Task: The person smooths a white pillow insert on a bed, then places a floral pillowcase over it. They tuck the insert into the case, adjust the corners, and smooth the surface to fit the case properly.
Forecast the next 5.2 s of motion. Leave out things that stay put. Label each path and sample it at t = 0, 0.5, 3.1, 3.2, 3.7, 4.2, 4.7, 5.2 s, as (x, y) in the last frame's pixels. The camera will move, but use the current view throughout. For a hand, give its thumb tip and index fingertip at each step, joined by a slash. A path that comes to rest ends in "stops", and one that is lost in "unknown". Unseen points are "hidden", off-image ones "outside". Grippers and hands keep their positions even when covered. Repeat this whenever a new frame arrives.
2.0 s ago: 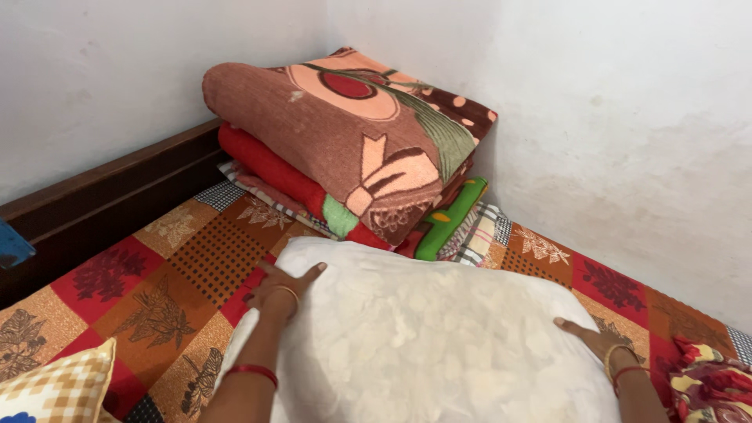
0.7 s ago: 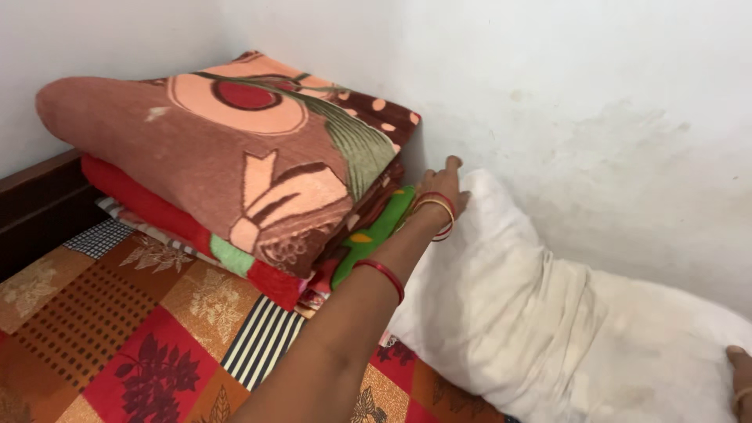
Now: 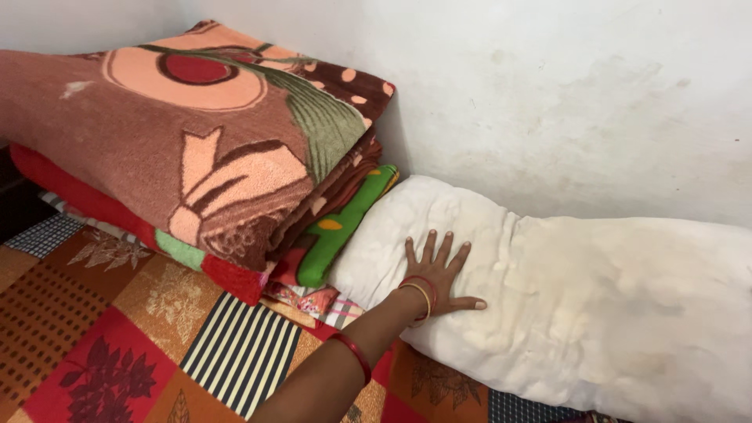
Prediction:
white pillow insert: (552, 305) (529, 296) (563, 321) (530, 304) (539, 292) (520, 289) (483, 274) (495, 286)
left hand: (486, 308)/(469, 241) (489, 257)/(479, 220) outside/(626, 402) (597, 407)/(616, 355) (548, 302)/(543, 265) (493, 265)/(484, 225) (434, 231)/(407, 200) (445, 247)/(425, 219)
right hand: (674, 308)/(710, 307) (544, 247)/(563, 212) unknown

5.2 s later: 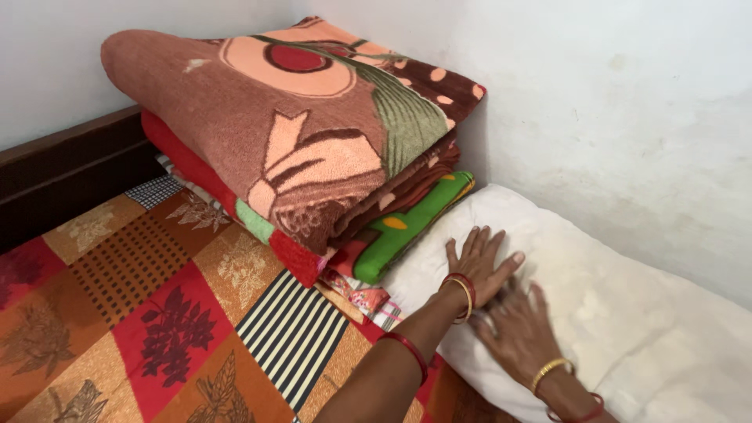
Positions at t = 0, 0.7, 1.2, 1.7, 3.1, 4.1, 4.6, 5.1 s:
white pillow insert: (576, 317) (674, 422) hidden outside hidden hidden hidden hidden
left hand: (521, 264)/(500, 231) (492, 308)/(484, 260) (535, 349)/(517, 278) (538, 413)/(580, 340) outside outside outside outside
right hand: (480, 320)/(487, 282) (630, 364)/(660, 329) (674, 367)/(719, 348) (642, 394)/(675, 344) outside outside outside outside

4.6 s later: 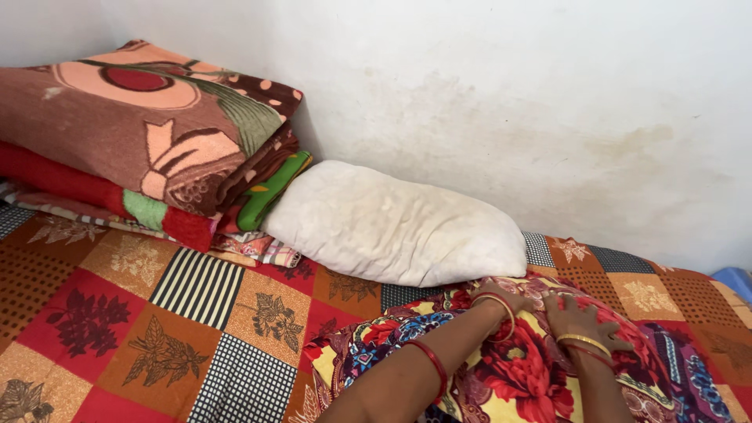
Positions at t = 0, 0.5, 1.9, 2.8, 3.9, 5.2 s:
red and yellow floral pillowcase: (529, 358) (564, 366) (335, 269) (328, 285) (306, 276) (310, 301)
left hand: (534, 308)/(491, 287) (597, 307)/(545, 266) (305, 200)/(277, 188) (258, 258)/(245, 294) (205, 277)/(220, 281) (292, 283)/(291, 258)
right hand: (545, 294)/(567, 293) (597, 278)/(604, 279) (287, 181)/(295, 164) (315, 285)/(324, 258) (316, 232)/(323, 199) (285, 289)/(279, 259)

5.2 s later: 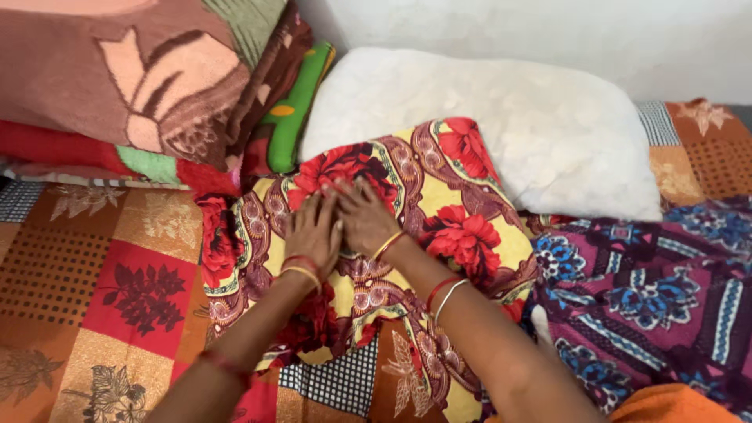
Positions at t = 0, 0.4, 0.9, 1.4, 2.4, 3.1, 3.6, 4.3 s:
red and yellow floral pillowcase: (370, 247) (374, 241) (380, 240) (369, 241) (359, 246) (354, 242) (347, 246) (351, 248)
left hand: (340, 224)/(330, 194) (315, 207)/(293, 179) (336, 199)/(320, 167) (341, 206)/(328, 172) (343, 257)/(327, 217) (257, 331)/(272, 310) (220, 257)/(195, 261) (225, 240)/(220, 244)
right hand: (332, 231)/(316, 196) (373, 185)/(376, 147) (394, 167)/(400, 133) (365, 187)/(361, 151) (397, 219)/(396, 175) (438, 187)/(476, 140) (329, 253)/(331, 210) (348, 210)/(335, 204)

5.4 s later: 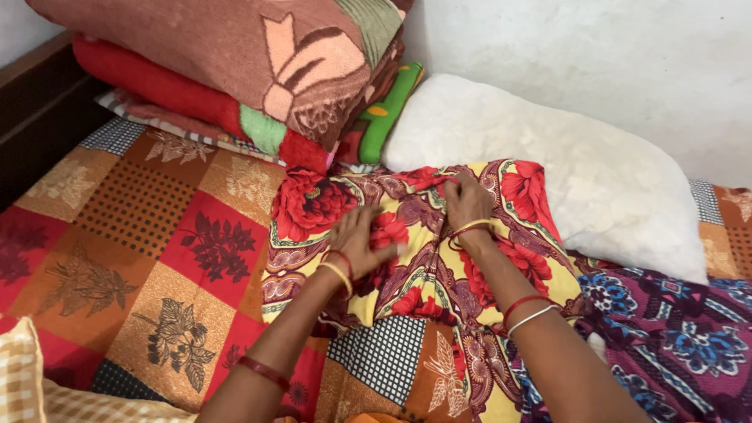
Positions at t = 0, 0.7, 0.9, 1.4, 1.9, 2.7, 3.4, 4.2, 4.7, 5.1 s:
red and yellow floral pillowcase: (423, 247) (418, 250) (422, 254) (429, 254) (427, 256) (418, 258) (448, 252) (442, 249) (458, 245) (474, 235)
purple and beige floral pillow: hidden hidden (284, 215) (290, 215) (293, 210) (341, 171) (358, 185) (334, 193) (340, 213) (347, 220)
left hand: (391, 246)/(373, 211) (321, 208)/(322, 216) (322, 207)/(322, 222) (359, 228)/(354, 216) (331, 226)/(327, 219) (355, 188)/(326, 169) (352, 176)/(331, 160) (342, 206)/(306, 177) (307, 171)/(289, 163) (294, 158)/(279, 151)
right hand: (451, 185)/(452, 190) (447, 202)/(471, 196) (395, 230)/(413, 232) (373, 211)/(387, 214) (366, 202)/(363, 188) (373, 136)/(382, 135) (449, 161)/(463, 162) (370, 202)/(371, 195) (337, 309)/(321, 287) (414, 314)/(397, 304)

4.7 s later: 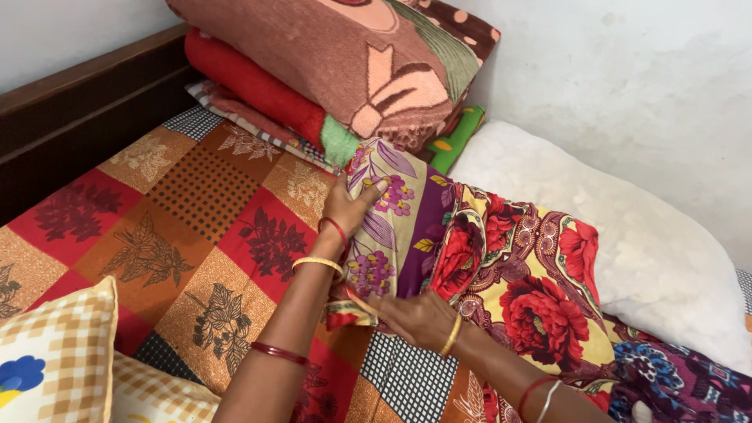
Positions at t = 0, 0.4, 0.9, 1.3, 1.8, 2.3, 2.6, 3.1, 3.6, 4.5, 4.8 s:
red and yellow floral pillowcase: (517, 282) (527, 275) (519, 266) (531, 261) (524, 294) (593, 263) (572, 289) (597, 265) (600, 211) (595, 256) (608, 281)
purple and beige floral pillow: (405, 229) (411, 237) (398, 246) (412, 248) (435, 251) (465, 248) (452, 282) (464, 259) (446, 236) (482, 191) (492, 188)
left hand: (387, 185)/(365, 174) (378, 172)/(358, 161) (371, 203)/(351, 168) (456, 224)/(448, 172) (476, 222)/(459, 190) (523, 224)/(520, 188) (507, 260)/(499, 227) (509, 227)/(479, 177) (593, 114)/(535, 81) (482, 38)/(468, 16) (436, 37)/(424, 21)
right hand: (386, 320)/(375, 296) (455, 340)/(439, 327) (468, 246)/(468, 221) (480, 216)/(471, 181) (534, 207)/(527, 180) (624, 168)/(650, 141) (591, 193)/(618, 166) (650, 137)/(648, 148) (614, 47)/(613, 63) (653, 137)/(659, 139) (735, 34)/(680, 35)

